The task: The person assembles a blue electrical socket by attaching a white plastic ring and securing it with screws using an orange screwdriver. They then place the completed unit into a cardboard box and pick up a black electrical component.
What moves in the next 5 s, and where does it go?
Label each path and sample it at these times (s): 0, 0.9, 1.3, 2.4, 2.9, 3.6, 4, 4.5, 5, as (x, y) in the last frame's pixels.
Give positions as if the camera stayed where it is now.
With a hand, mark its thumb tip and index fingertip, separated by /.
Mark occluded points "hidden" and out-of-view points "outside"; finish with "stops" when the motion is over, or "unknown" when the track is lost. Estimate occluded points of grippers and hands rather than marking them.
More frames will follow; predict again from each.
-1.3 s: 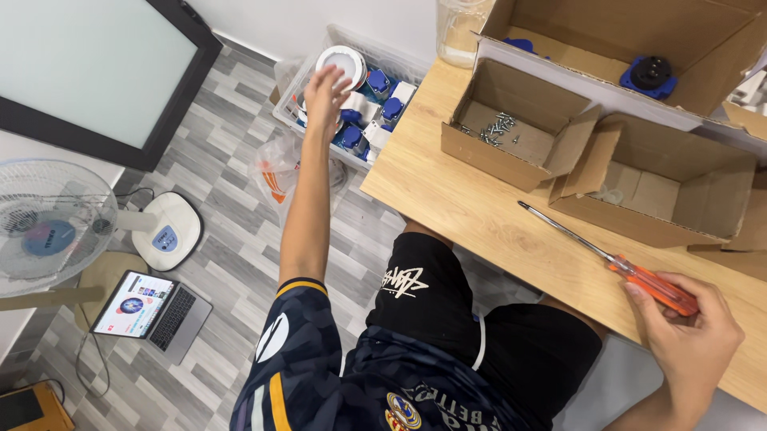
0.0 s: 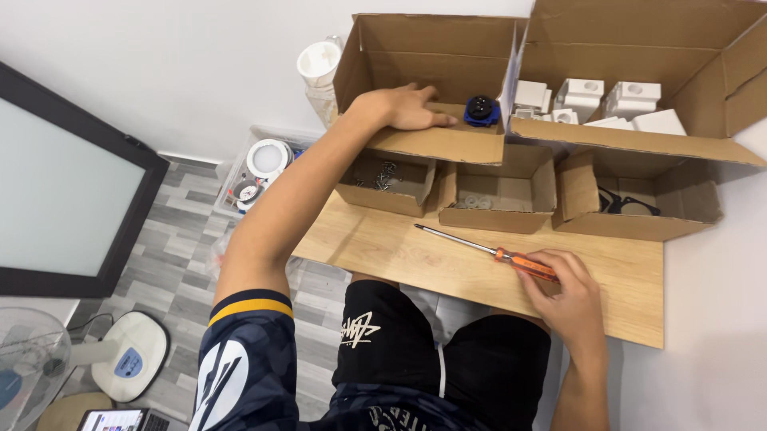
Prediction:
blue and black electrical socket: (481, 111) (481, 65) (423, 193) (453, 260) stops
black square gasket: hidden hidden hidden (622, 189) (532, 241) (491, 276) (462, 289) (460, 271) (456, 259)
left hand: (458, 118)/(435, 97) (474, 90)/(483, 46) (439, 215)/(424, 171) (470, 280)/(459, 247) (472, 284)/(457, 237) (462, 287)/(445, 254) (445, 280)/(453, 282) (445, 271)/(450, 272) (444, 268)/(446, 265)
right hand: (522, 270)/(528, 257) (529, 263)/(538, 251) (631, 218)/(644, 212) (637, 191)/(646, 179) (546, 256)/(552, 247) (489, 278)/(493, 268) (468, 294)/(468, 283) (475, 270)/(469, 267) (469, 263)/(463, 261)

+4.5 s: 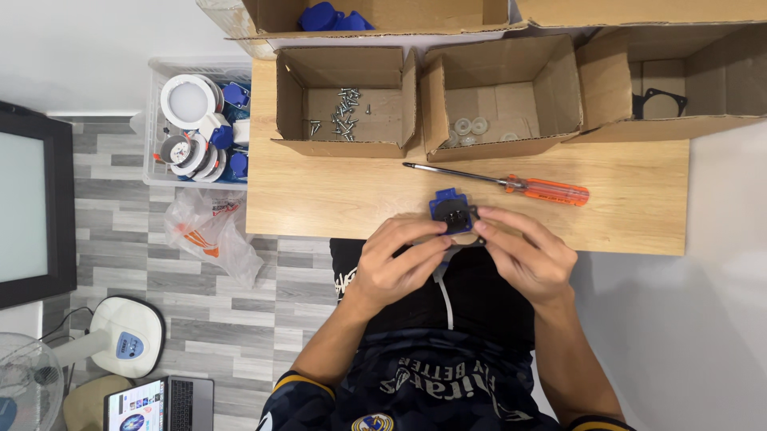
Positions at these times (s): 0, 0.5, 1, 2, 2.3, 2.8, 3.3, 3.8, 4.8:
black square gasket: (464, 232) (455, 214) stops
left hand: (447, 238)/(455, 241) (443, 229)/(445, 227) (444, 229)/(442, 224) (446, 229)/(445, 202) (447, 235)/(452, 215) (444, 231)/(437, 191) (445, 232)/(439, 194) (448, 232)/(442, 193) (443, 227)/(445, 221)
right hand: (479, 223)/(473, 223) (470, 213)/(464, 213) (474, 210)/(462, 209) (476, 209)/(466, 200) (469, 226)/(466, 206) (471, 215)/(463, 213) (474, 217)/(467, 216) stops

